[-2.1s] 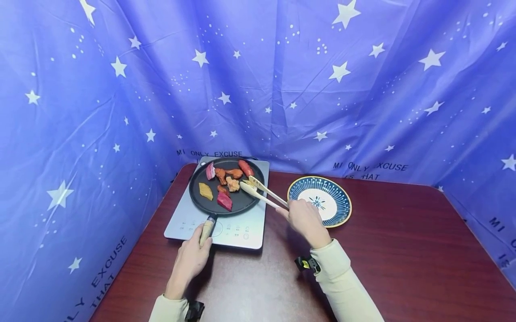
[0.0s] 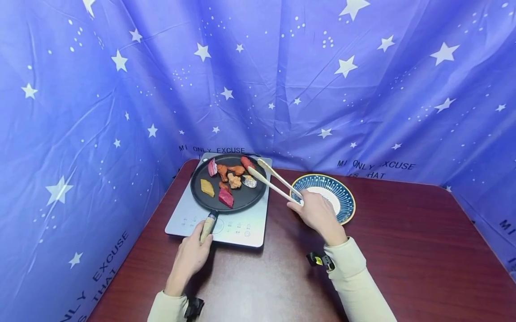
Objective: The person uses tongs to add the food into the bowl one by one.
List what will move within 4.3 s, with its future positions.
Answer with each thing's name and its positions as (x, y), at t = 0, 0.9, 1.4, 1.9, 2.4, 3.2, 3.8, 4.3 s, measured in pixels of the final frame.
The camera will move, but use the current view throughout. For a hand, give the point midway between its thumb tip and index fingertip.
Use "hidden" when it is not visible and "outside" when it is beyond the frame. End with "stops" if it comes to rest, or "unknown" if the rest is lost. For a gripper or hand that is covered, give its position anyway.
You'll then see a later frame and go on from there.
cream kitchen tongs: (277, 183) (302, 184) (319, 187) (331, 199) (336, 208) (339, 217) (339, 224) (342, 227)
right hand: (301, 205) (324, 203) (342, 211) (355, 222) (361, 231) (365, 242) (361, 250) (359, 252)

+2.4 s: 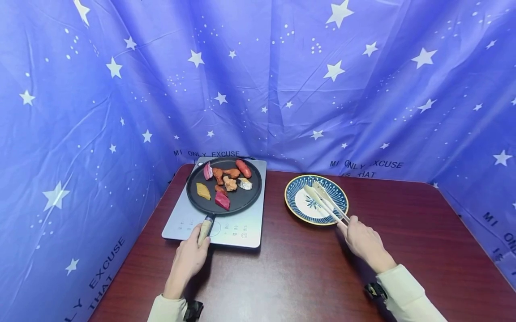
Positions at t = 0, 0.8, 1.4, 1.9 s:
cream kitchen tongs: (330, 207) (333, 215) (333, 221) (335, 225)
right hand: (354, 227) (358, 238) (355, 246) (353, 248)

